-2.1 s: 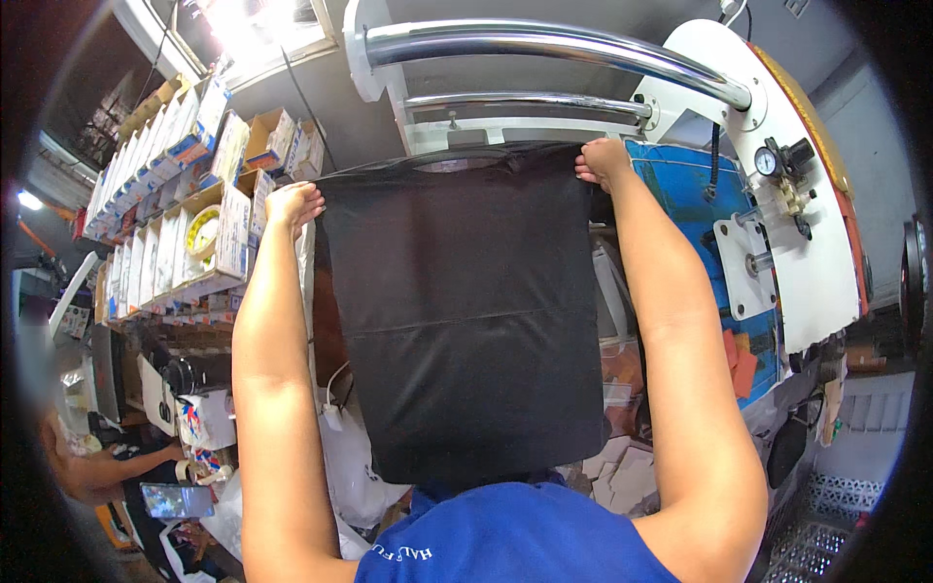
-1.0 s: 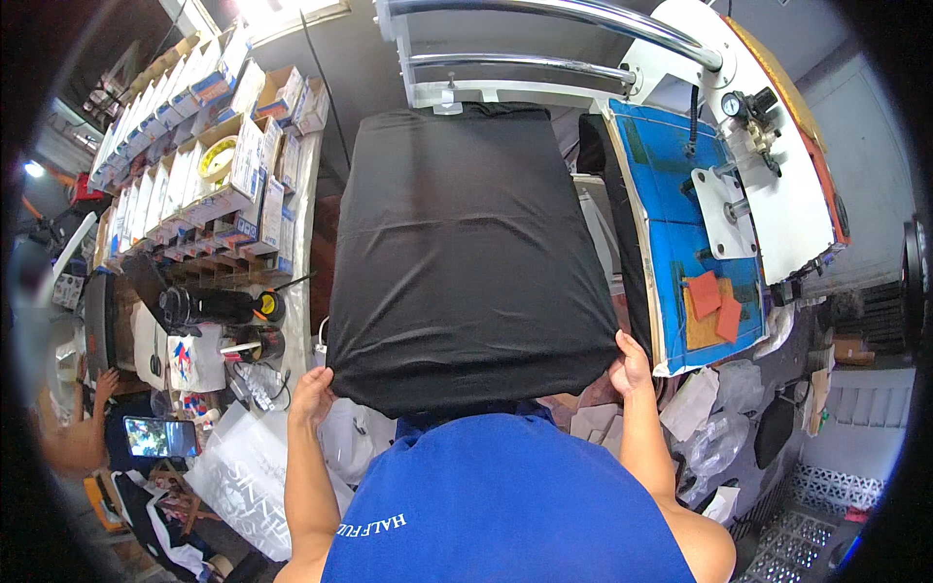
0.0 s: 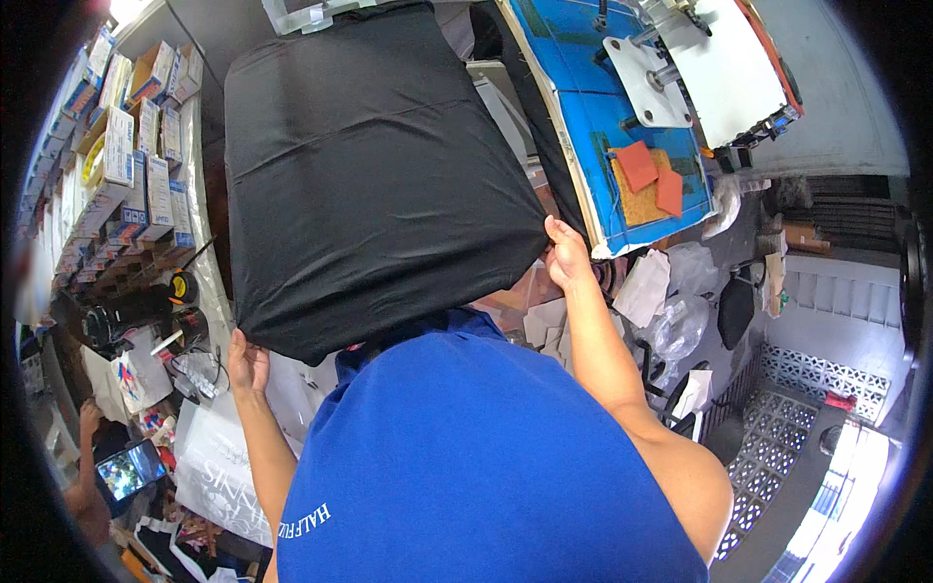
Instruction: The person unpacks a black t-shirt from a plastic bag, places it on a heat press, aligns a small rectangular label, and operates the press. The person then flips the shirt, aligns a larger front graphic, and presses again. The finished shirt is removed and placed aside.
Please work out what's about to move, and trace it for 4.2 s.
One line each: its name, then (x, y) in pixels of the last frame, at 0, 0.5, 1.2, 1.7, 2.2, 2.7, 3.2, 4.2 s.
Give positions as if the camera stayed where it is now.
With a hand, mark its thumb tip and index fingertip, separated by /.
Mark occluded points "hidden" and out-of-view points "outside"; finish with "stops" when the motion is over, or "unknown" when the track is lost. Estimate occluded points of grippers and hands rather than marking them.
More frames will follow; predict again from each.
black t-shirt: (372, 182) (368, 179) (357, 169) (360, 169) (366, 173) (359, 165) (362, 162) (364, 176)
left hand: (238, 331)/(246, 318) (291, 315)/(302, 311) (187, 148)/(200, 138) (201, 137)/(214, 126) (199, 137)/(206, 131) (193, 132)/(210, 122) (261, 304)/(276, 295) (262, 330)/(266, 323)
right hand: (550, 215)/(538, 218) (501, 239)/(495, 246) (483, 46)/(471, 49) (502, 46)/(490, 52) (494, 50)/(492, 49) (495, 53)/(484, 56) (524, 207)/(505, 210) (553, 213)/(542, 211)

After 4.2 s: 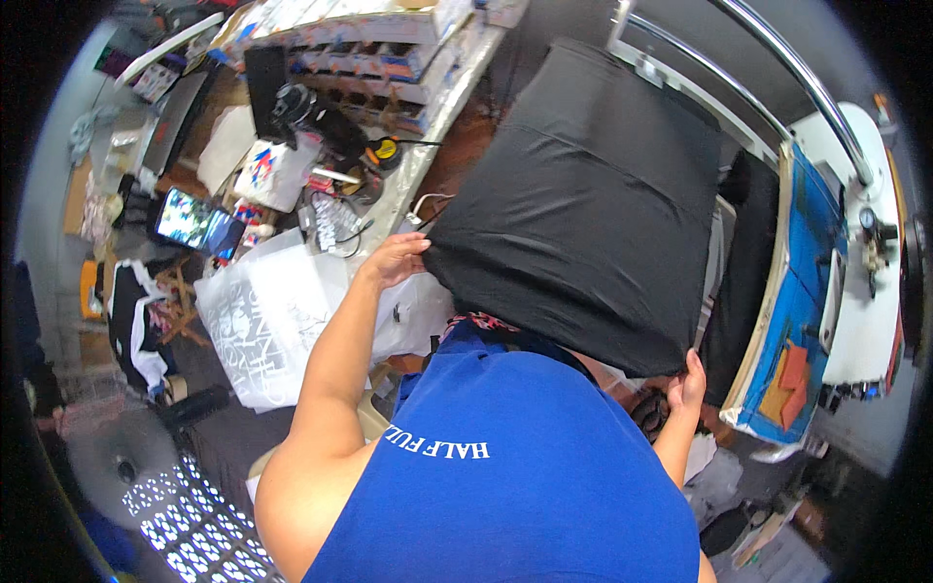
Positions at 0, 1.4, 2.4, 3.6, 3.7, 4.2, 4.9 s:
black t-shirt: (598, 211) (611, 194) (611, 194) (593, 199) (596, 199) (600, 199) (603, 195)
small GRAND SLAM label: hidden (309, 213) (644, 218) (669, 173) stops
left hand: (427, 242)/(433, 241) (303, 208)/(301, 202) (635, 194)/(638, 185) (542, 70)/(527, 73) (544, 70)/(531, 71) (544, 71)/(534, 69) (573, 63)/(572, 59)
right hand: (690, 351)/(683, 343) (610, 415)/(616, 412) (661, 227)/(659, 228) (709, 164)/(712, 171) (710, 165)/(714, 172) (711, 161)/(718, 172) (697, 130)/(706, 135)

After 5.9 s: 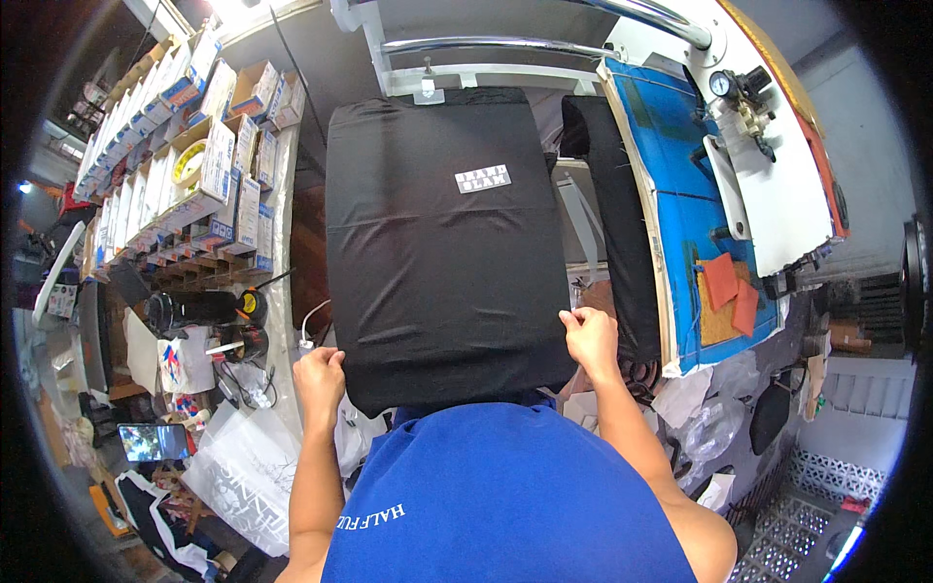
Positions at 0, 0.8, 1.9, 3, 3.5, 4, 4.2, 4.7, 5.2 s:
small GRAND SLAM label: (483, 178) (483, 178) (490, 141) (487, 145) stops
left hand: (338, 354)/(333, 351) (355, 324)/(343, 309) (450, 127)/(464, 111) (471, 177)/(468, 153) (470, 176)/(468, 154) (469, 176)/(467, 154) (469, 175)/(468, 154) (466, 174)/(468, 154) (455, 161)/(467, 152)
right hand: (565, 313)/(573, 316) (563, 292)/(574, 289) (505, 146)/(517, 132) (497, 175)/(506, 155) unknown

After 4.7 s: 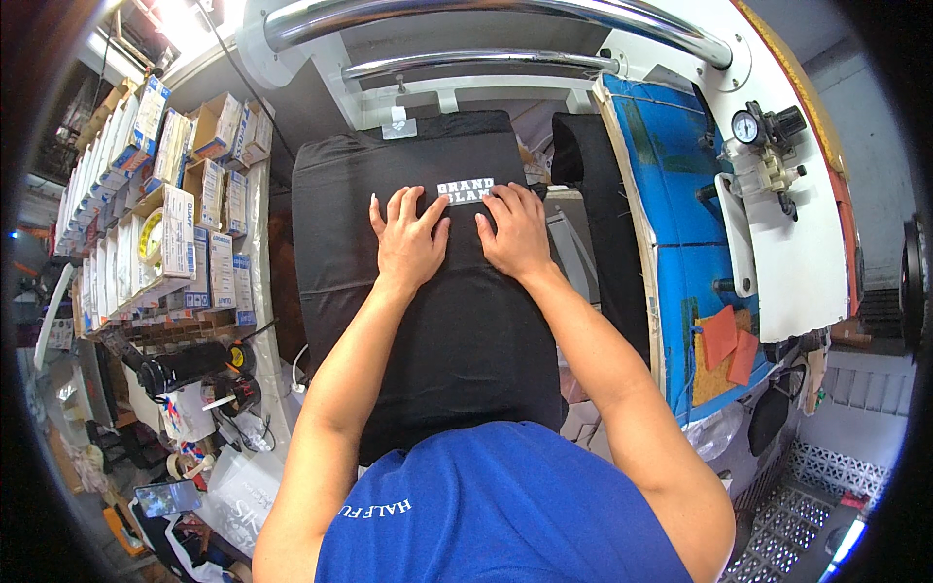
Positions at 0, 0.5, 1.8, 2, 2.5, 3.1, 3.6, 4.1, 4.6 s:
sliding heat press head with blue platen: (746, 226) (746, 226) (746, 226) (746, 226) (746, 226) (746, 226) (742, 230) (645, 294) (515, 280)
left hand: (444, 222)/(445, 199) (431, 207)/(444, 194) (424, 220)/(432, 197) (426, 220)/(439, 197) (426, 221)/(439, 200) (382, 210)/(390, 198) (296, 403)/(295, 395) (410, 472)/(409, 470) (406, 452)/(408, 451)
right hand: (481, 219)/(488, 199) (482, 198)/(486, 191) (496, 221)/(504, 197) (483, 226)/(490, 200) (484, 225)/(491, 200) (619, 235)/(630, 235) (768, 303)/(768, 300) (666, 390)/(740, 378) (484, 439)/(567, 420)

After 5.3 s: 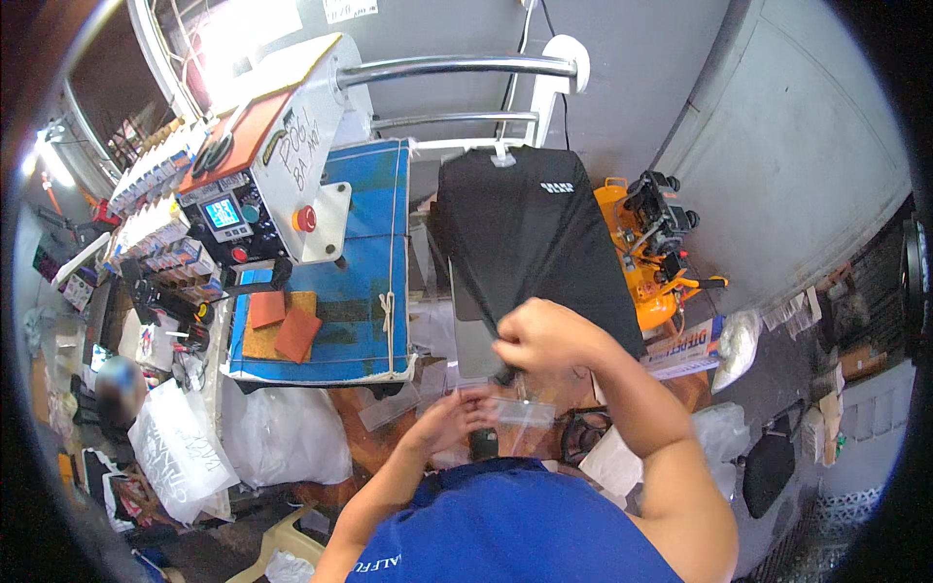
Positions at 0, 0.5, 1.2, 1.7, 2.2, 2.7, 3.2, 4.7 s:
black t-shirt with tennis slogan: (542, 248) (495, 424) (443, 475) (556, 417) (544, 368) (523, 270) (510, 281) (519, 259)
left hand: (453, 390)/(490, 394) (503, 461)/(487, 428) (397, 515)/(396, 498) (436, 457)/(439, 443) (419, 379)/(410, 366) (401, 159)/(394, 161) (413, 154)/(412, 156) (275, 286)/(250, 286)
right hand: (503, 349)/(519, 348) (513, 353)/(487, 407) (491, 504)/(469, 498) (640, 418)/(632, 408) (702, 337)/(694, 325) (639, 163)/(636, 159) (591, 154)/(588, 155) (539, 233)/(549, 215)

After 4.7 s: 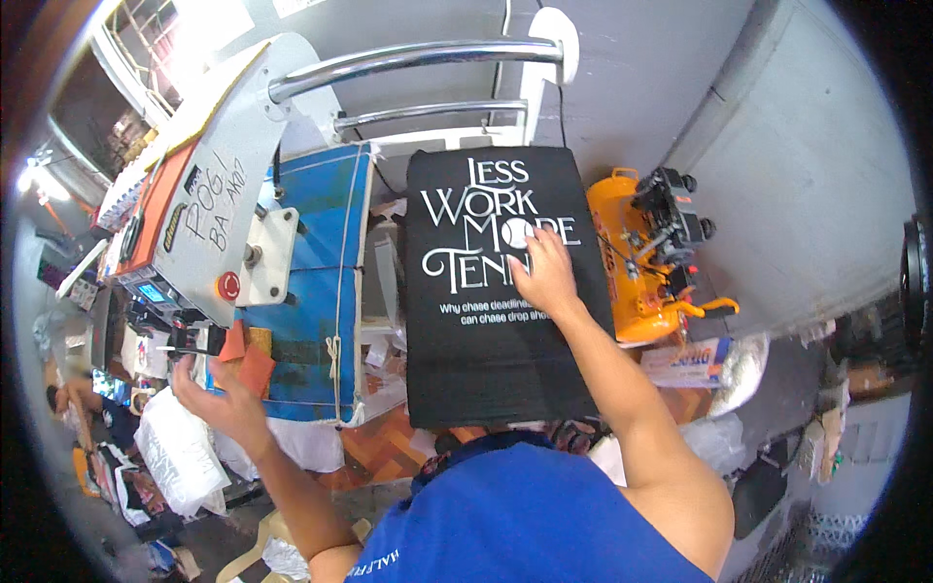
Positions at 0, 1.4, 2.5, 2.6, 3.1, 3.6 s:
sliding heat press head with blue platen: (255, 240) (249, 247) (283, 241) (307, 251) (454, 196) (543, 199)
left hand: (207, 360)/(188, 358) (232, 337)/(210, 319) (279, 304)/(261, 310) (325, 334)/(284, 310) (244, 432)/(243, 426) (242, 432)/(245, 433)
right hand: (513, 260)/(528, 236) (452, 439)/(469, 401) (550, 455)/(549, 444) (525, 431)/(525, 416) (491, 262)/(588, 237) (639, 263)/(681, 244)

